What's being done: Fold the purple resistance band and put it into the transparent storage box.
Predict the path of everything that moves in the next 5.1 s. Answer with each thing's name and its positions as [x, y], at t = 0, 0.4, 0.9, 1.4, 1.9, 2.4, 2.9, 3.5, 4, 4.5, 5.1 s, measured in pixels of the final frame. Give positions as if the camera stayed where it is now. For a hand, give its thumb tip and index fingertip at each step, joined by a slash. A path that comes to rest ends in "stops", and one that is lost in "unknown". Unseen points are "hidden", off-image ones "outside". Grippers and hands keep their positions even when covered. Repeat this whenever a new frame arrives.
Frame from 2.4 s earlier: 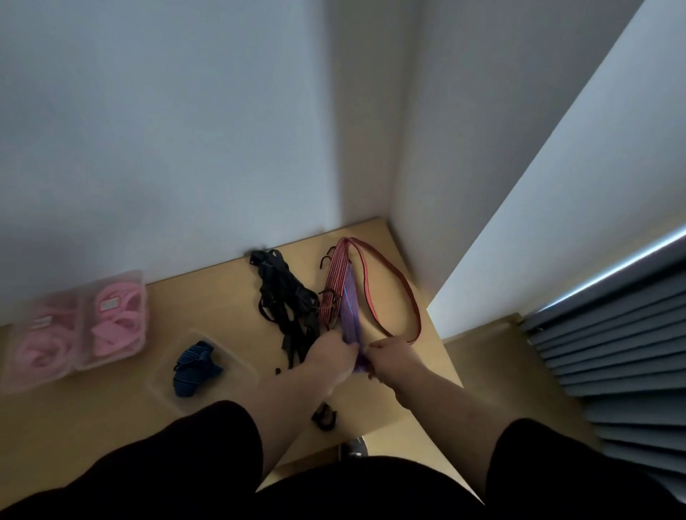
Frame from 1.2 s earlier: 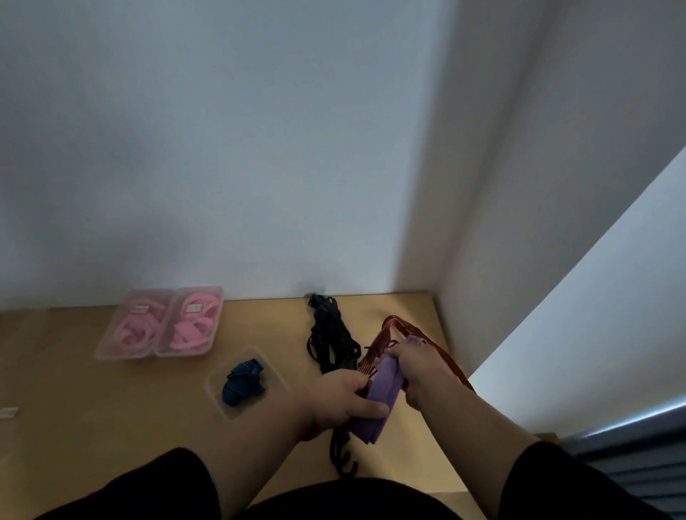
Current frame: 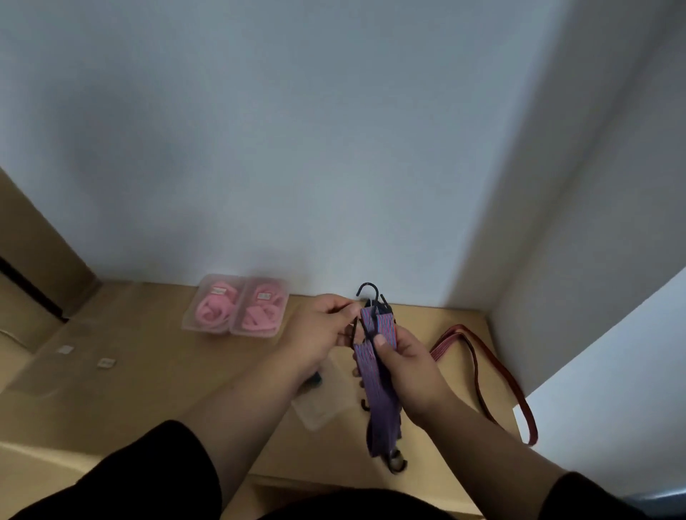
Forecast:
purple striped elastic band with hooks: [379, 381] [267, 434] [33, 509] outside [157, 393] [181, 377] [175, 368] [173, 369] [157, 404] [144, 406] [136, 410]
left hand: [355, 309]/[361, 314] [248, 294]/[245, 304] [47, 304]/[9, 330] [79, 360]/[102, 376] [147, 416]/[194, 359] [199, 372]/[206, 369] [172, 380]/[166, 382] [186, 378]/[197, 383] [146, 364]/[190, 366] [166, 408]/[184, 381] [151, 407]/[163, 413]
right hand: [375, 335]/[364, 334] [250, 384]/[248, 377] [95, 397]/[63, 435] [26, 450]/outside [150, 366]/[134, 380] [162, 345]/[173, 353] [187, 346]/[185, 370] [172, 338]/[165, 365] [162, 370]/[141, 371] [161, 374]/[143, 364] [135, 368]/[104, 378]

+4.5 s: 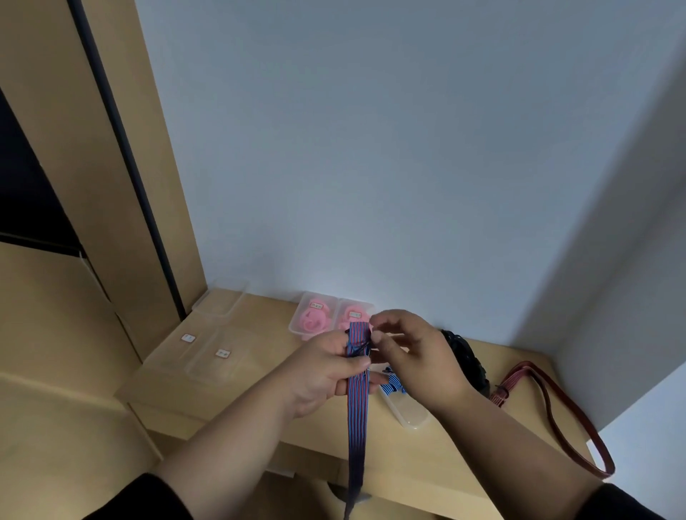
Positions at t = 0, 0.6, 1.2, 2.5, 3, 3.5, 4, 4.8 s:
purple striped elastic band with hooks: [358, 356] [351, 359] [349, 377] [311, 369] [312, 370] [327, 366] [334, 361] [328, 350]
left hand: [367, 361]/[380, 345] [353, 361]/[359, 367] [339, 334]/[361, 342] [316, 365]/[331, 358] [318, 355]/[329, 347] [332, 369]/[342, 360] [333, 361]/[341, 358] [331, 341]/[319, 336]
right hand: [375, 334]/[367, 325] [356, 328]/[348, 329] [347, 360]/[337, 347] [318, 348]/[313, 334] [322, 364]/[309, 349] [327, 351]/[324, 336] [333, 344]/[317, 328] [341, 346]/[339, 378]

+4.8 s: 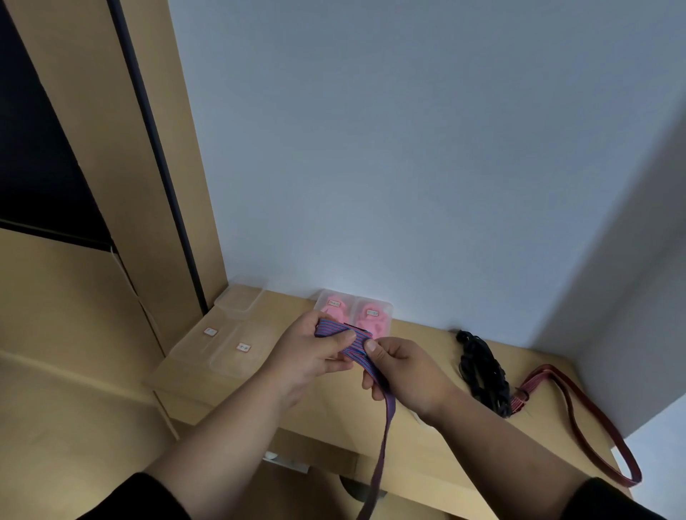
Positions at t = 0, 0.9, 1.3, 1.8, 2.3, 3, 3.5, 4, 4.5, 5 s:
purple striped elastic band with hooks: [352, 343] [365, 349] [364, 347] [371, 366] [376, 355] [367, 370] [369, 356] [374, 362] [378, 353] [371, 358]
left hand: [355, 334]/[342, 330] [362, 352]/[355, 337] [350, 352]/[356, 346] [347, 359]/[364, 348] [364, 355]/[370, 362] [347, 367]/[361, 351] [356, 362]/[363, 356] [351, 363]/[362, 360] [358, 357]/[365, 359] [348, 361]/[349, 361]
right hand: [365, 340]/[362, 370] [374, 345]/[359, 348] [370, 349]/[356, 367] [377, 339]/[356, 370] [380, 347]/[363, 362] [370, 352]/[356, 371] [370, 361]/[365, 375] [365, 355]/[361, 384] [376, 354]/[365, 373] [357, 369]/[354, 383]

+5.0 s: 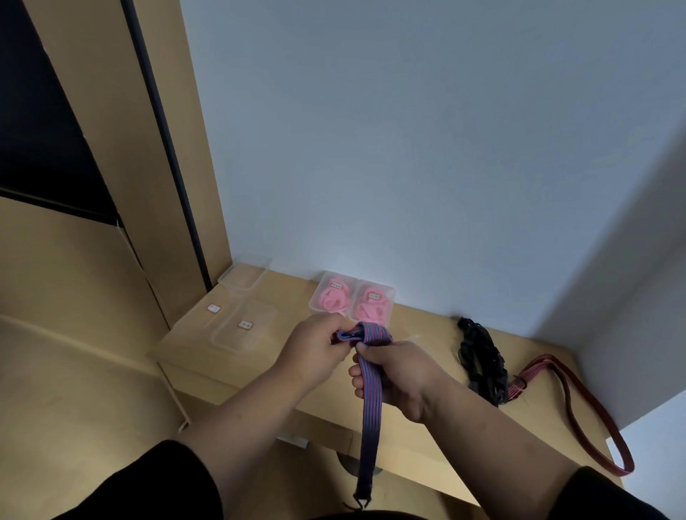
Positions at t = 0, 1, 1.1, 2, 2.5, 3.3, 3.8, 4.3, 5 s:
purple striped elastic band with hooks: [369, 339] [363, 327] [363, 332] [363, 323] [361, 341] [339, 356] [335, 344] [333, 343] [332, 354]
left hand: [345, 341]/[347, 340] [347, 333]/[351, 325] [345, 338]/[349, 331] [344, 335]/[344, 328] [337, 336]/[346, 337] [344, 363]/[351, 345] [352, 348]/[324, 337] [348, 333]/[344, 342] [349, 329]/[351, 340]
right hand: [353, 349]/[351, 362] [362, 335]/[350, 357] [357, 337]/[346, 358] [352, 333]/[345, 350] [352, 322]/[342, 349] [343, 379]/[346, 382] [359, 359]/[360, 362] [332, 363]/[344, 355] [367, 370]/[356, 348]

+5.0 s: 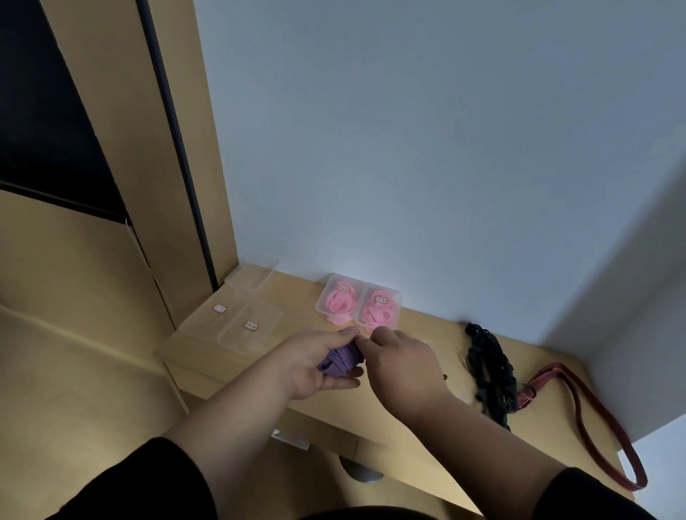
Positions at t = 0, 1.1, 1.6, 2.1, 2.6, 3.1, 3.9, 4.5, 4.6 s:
purple striped elastic band with hooks: [342, 359] [380, 360] [378, 373] [367, 361] [368, 344] [372, 348] [378, 358] [376, 339] [375, 331]
left hand: [359, 334]/[361, 346] [386, 361]/[380, 342] [385, 376]/[371, 355] [377, 355]/[370, 331] [357, 326]/[363, 326] [351, 321]/[363, 336] [339, 327]/[343, 328] [383, 341]/[380, 335] [379, 329]/[377, 327]
right hand: [376, 377]/[366, 354] [367, 362]/[349, 363] [376, 359]/[366, 348] [371, 337]/[365, 343] [371, 336]/[363, 331] [368, 336]/[369, 334] [365, 354]/[375, 337] [362, 363]/[370, 326] [362, 355]/[373, 319]

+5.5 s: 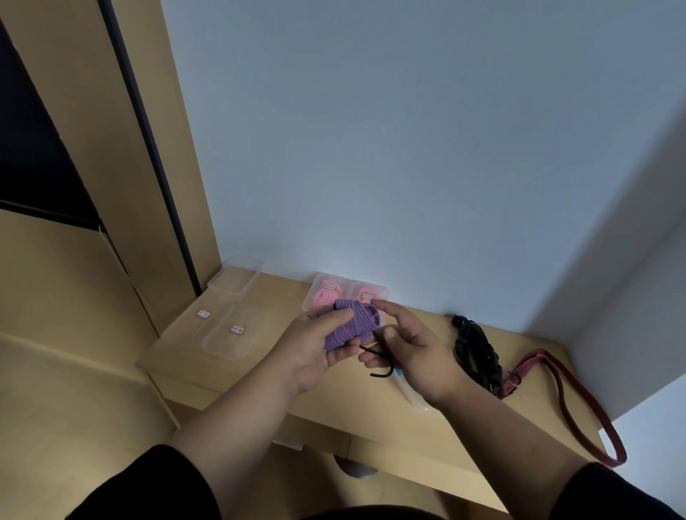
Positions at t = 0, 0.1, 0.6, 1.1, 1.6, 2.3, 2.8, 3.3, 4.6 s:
purple striped elastic band with hooks: [353, 325] [349, 322] [361, 328] [329, 327] [358, 340] [355, 341] [366, 345] [416, 361] [421, 376]
left hand: [356, 316]/[360, 316] [349, 310]/[355, 313] [370, 324]/[370, 322] [337, 319]/[337, 320] [364, 348]/[362, 340] [364, 342]/[354, 336] [367, 334]/[370, 323] [415, 374]/[410, 347] [424, 385]/[409, 374]
right hand: [386, 329]/[370, 309] [391, 343]/[374, 319] [372, 349]/[372, 348] [362, 362]/[364, 367] [380, 342]/[380, 353] [383, 369]/[375, 320] [385, 338]/[379, 317] [434, 360]/[429, 352] [434, 375]/[428, 372]

